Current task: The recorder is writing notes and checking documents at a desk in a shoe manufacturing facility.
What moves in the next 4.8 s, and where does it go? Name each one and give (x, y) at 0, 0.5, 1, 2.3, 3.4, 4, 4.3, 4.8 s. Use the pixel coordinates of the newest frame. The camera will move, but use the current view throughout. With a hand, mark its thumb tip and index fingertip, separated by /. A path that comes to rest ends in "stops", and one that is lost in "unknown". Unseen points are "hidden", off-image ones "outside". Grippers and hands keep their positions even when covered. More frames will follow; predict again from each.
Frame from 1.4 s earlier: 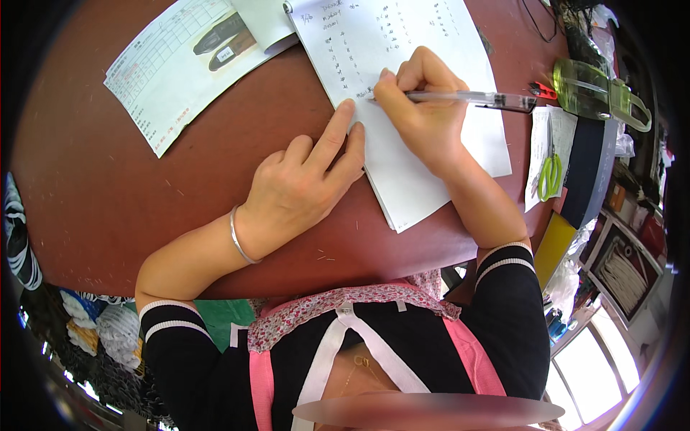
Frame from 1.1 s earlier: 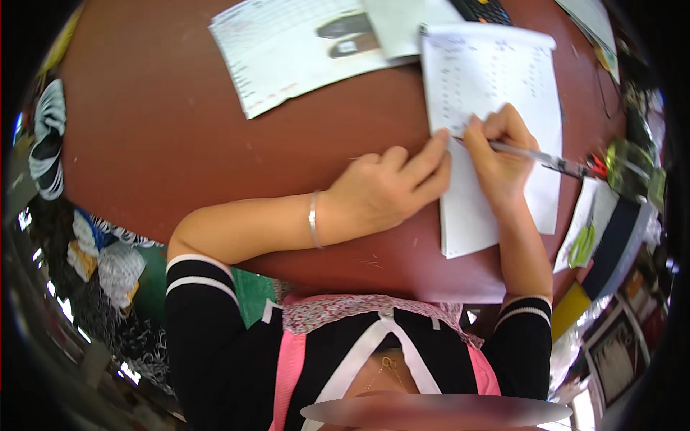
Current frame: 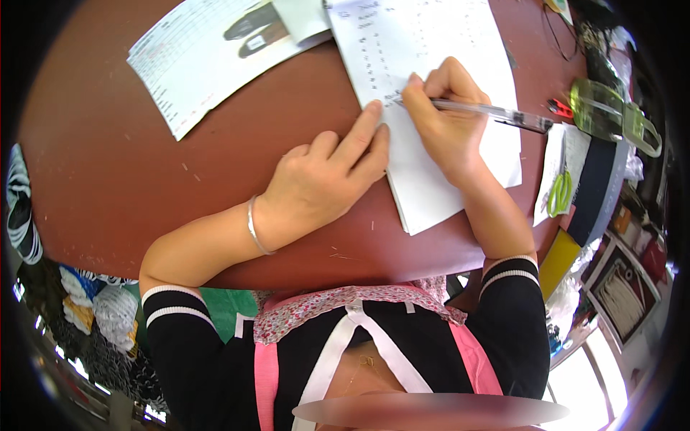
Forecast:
clear pen with black cap: (477, 109) (479, 109) (483, 111) (489, 102) (493, 103) (489, 112) (481, 106) (472, 122)
right hand: (411, 78)/(439, 104) (414, 79)/(439, 105) (419, 80)/(445, 103) (423, 73)/(452, 97) (430, 74)/(457, 98) (430, 86)/(465, 110) (414, 83)/(448, 105) (410, 90)/(437, 115)

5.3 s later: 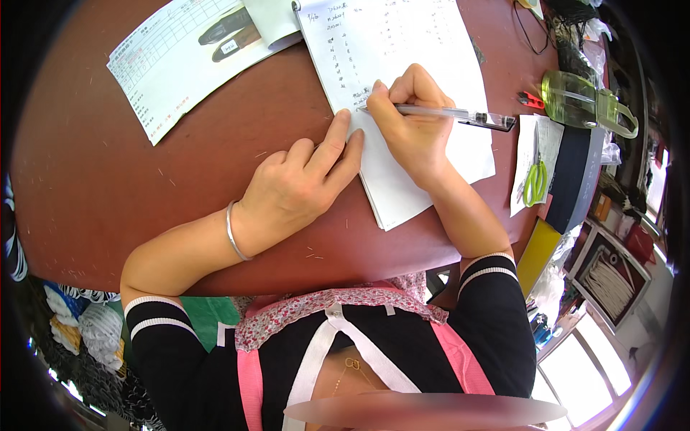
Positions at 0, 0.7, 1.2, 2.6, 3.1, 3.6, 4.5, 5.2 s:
clear pen with black cap: (440, 112) (442, 115) (448, 116) (447, 114) (461, 109) (444, 116) (444, 116) (455, 106)
right hand: (375, 85)/(403, 108) (388, 87)/(412, 111) (394, 88)/(417, 113) (388, 86)/(413, 110) (401, 82)/(426, 105) (379, 90)/(408, 111) (376, 89)/(406, 111) (391, 93)/(422, 113)

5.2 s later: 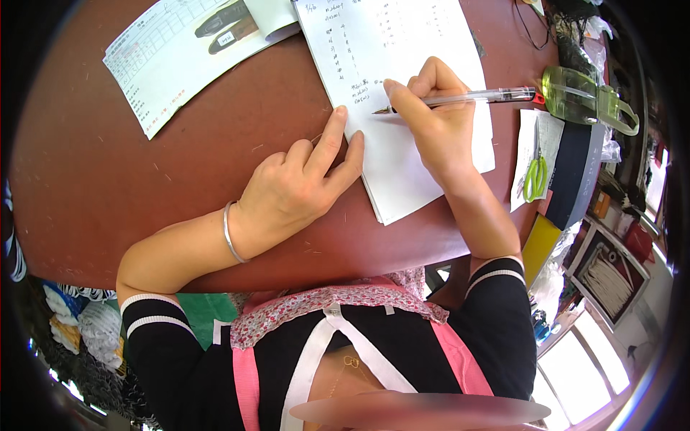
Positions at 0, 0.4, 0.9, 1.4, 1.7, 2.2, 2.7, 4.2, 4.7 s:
clear pen with black cap: (455, 99) (447, 117) (436, 118) (441, 120) (442, 121) (440, 121) hidden (442, 136) (445, 136)
left hand: (321, 159)/(349, 136) (322, 162)/(349, 139) (326, 165)/(348, 141) (334, 166)/(349, 144) (333, 165)/(350, 144) (322, 163)/(348, 141) (325, 163)/(347, 140) (317, 163)/(350, 138) (318, 164)/(348, 140)
right hand: (390, 86)/(422, 106) (379, 91)/(407, 112) (368, 91)/(400, 112) (379, 91)/(406, 114) (381, 93)/(409, 116) (375, 90)/(404, 114) unknown

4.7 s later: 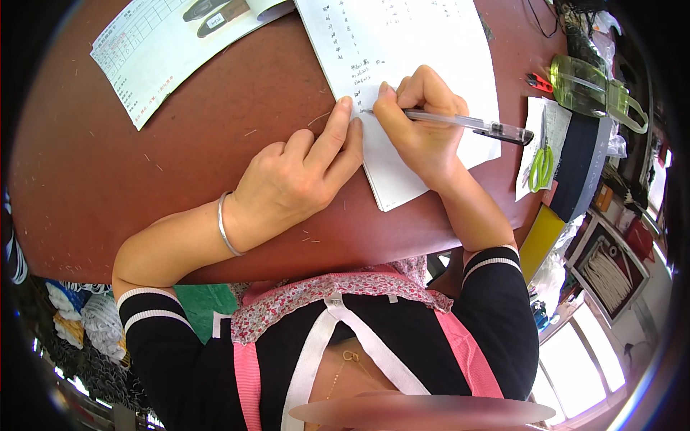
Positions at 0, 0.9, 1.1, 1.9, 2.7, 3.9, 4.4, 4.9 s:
clear pen with black cap: (451, 121) (455, 129) (460, 106) (455, 101) (455, 108) (468, 117) (455, 117) (457, 116)
left hand: (316, 148)/(348, 123) (328, 150)/(349, 129) (326, 146)/(346, 126) (318, 147)/(348, 124) (324, 147)/(348, 125) (335, 153)/(356, 131) (321, 149)/(352, 127) (317, 150)/(350, 126)
right hand: (382, 89)/(414, 112) (391, 98)/(421, 122) (396, 88)/(430, 109) (384, 68)/(416, 93) (389, 77)/(419, 101) (408, 79)/(434, 105) (388, 83)/(419, 106) (393, 81)/(421, 107)

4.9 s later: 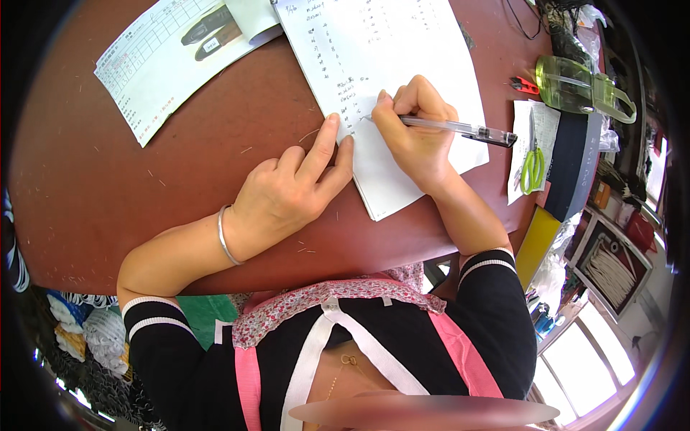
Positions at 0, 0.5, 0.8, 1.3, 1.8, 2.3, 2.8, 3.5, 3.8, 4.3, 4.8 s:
clear pen with black cap: (442, 125) (443, 132) (449, 118) (437, 106) (422, 109) (422, 114) (425, 126) (437, 136) (434, 132) (430, 138) (433, 139)
left hand: (310, 164)/(341, 141) (312, 163)/(341, 141) (313, 164)/(337, 141) (332, 163)/(349, 141) (312, 166)/(346, 135) (312, 166)/(345, 135) (311, 167)/(349, 136) (329, 176)/(353, 144) (317, 177)/(347, 143) (313, 174)/(356, 144) (312, 173)/(354, 142)
right hand: (379, 95)/(407, 119) (380, 104)/(409, 125) (390, 95)/(420, 116) (379, 82)/(405, 102) (355, 88)/(385, 109) (357, 92)/(386, 114) (359, 103)/(389, 123) (379, 109)/(409, 131) (372, 104)/(401, 126) (364, 112)/(394, 132) (368, 114)/(397, 136)

